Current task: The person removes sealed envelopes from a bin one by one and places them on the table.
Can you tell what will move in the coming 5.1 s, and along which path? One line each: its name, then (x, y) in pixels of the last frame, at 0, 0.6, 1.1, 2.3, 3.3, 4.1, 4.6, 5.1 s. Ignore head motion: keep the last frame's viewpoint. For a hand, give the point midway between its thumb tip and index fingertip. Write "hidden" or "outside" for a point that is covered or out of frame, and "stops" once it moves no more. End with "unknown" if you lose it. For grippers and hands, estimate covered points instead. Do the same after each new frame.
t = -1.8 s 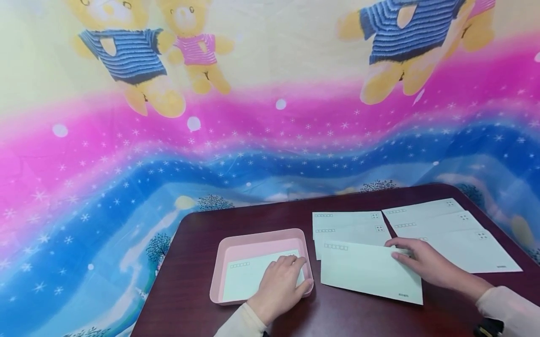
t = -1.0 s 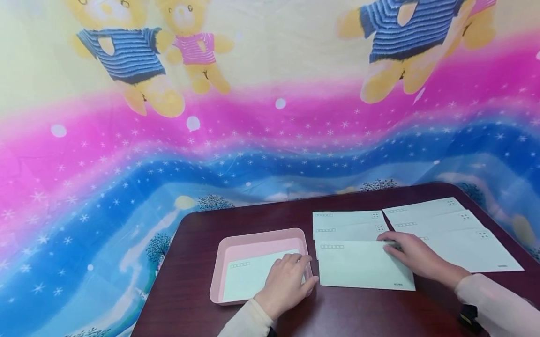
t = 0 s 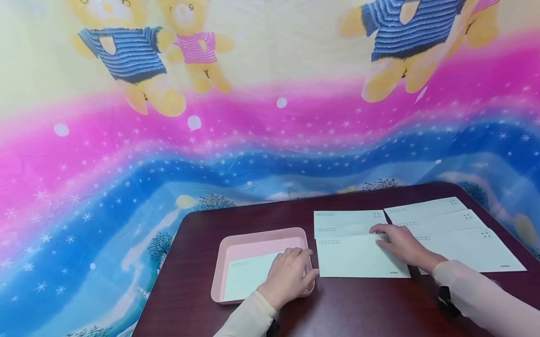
left hand: (317, 262) (317, 263) (314, 262) (299, 260) (283, 265) (272, 267) (266, 268) (263, 265)
right hand: (376, 238) (375, 240) (366, 237) (337, 247) (316, 259) (295, 268) (288, 270) (288, 267)

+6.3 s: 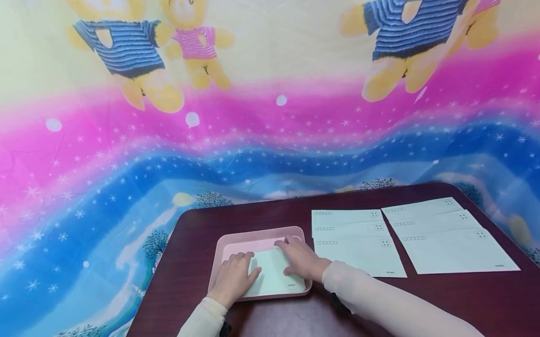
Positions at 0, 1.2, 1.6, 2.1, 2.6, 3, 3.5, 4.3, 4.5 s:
pale green envelope: (265, 272) (266, 267) (267, 264) (269, 254) (269, 248) (276, 245) (289, 245) (322, 245) (330, 247)
left hand: (258, 264) (256, 261) (258, 261) (256, 257) (256, 254) (258, 252) (264, 254) (274, 256) (278, 257)
right hand: (282, 260) (283, 249) (283, 246) (283, 238) (285, 236) (295, 233) (310, 232) (347, 232) (356, 235)

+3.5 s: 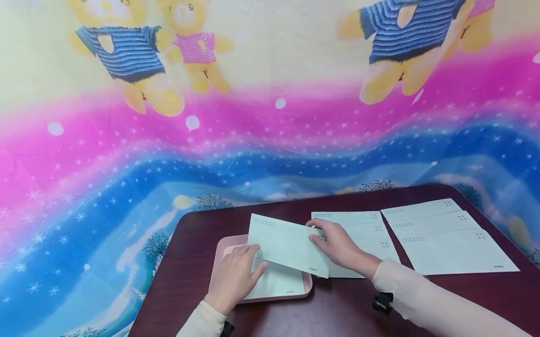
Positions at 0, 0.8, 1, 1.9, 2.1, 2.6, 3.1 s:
pale green envelope: (289, 246) (321, 246) (329, 248) (366, 269) (375, 274) (391, 283) (402, 282)
left hand: (264, 256) (274, 258) (277, 258) (293, 263) (296, 265) (308, 269) (317, 274)
right hand: (310, 233) (346, 233) (355, 236) (392, 255) (400, 260) (411, 266) (425, 263)

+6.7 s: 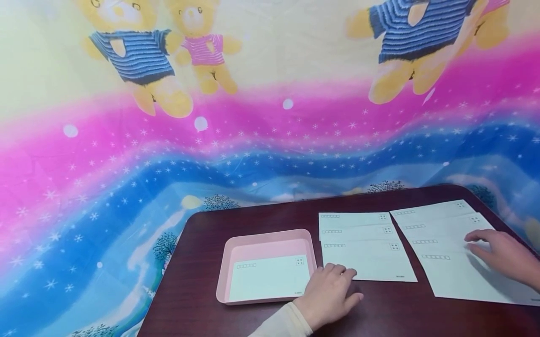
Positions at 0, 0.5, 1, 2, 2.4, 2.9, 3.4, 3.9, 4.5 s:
left hand: (362, 286) (353, 281) (339, 275) (314, 273) (302, 273) (291, 273) (281, 273) (274, 274) (266, 272)
right hand: (473, 244) (443, 243) (414, 247) (372, 259) (356, 261) (338, 265) (321, 266) (304, 269) (292, 273)

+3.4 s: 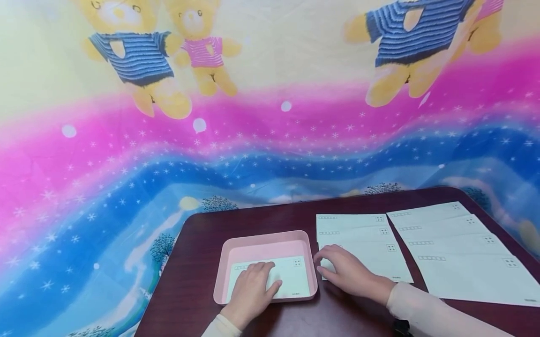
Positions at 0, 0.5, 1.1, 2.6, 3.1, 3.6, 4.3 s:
pale green envelope: (268, 279) (268, 279) (268, 279) (269, 279) (270, 276) (269, 270) (268, 260)
left hand: (279, 274) (272, 275) (264, 273) (260, 271) (260, 270) (260, 267) (257, 261)
right hand: (319, 267) (302, 269) (289, 274) (283, 271) (283, 260) (282, 254) (279, 243)

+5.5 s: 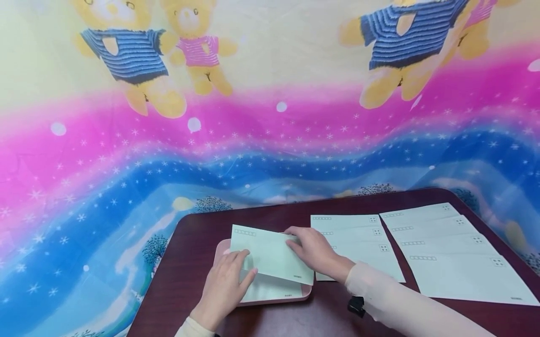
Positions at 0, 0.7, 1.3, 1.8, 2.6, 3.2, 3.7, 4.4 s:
pale green envelope: (272, 255) (284, 256) (297, 257) (310, 258) (343, 263) (363, 268) (370, 280) (368, 280)
left hand: (254, 261) (262, 264) (269, 265) (278, 269) (293, 275) (302, 277) (308, 281) (309, 282)
right hand: (286, 241) (298, 242) (314, 242) (328, 242) (360, 246) (379, 252) (382, 263) (374, 263)

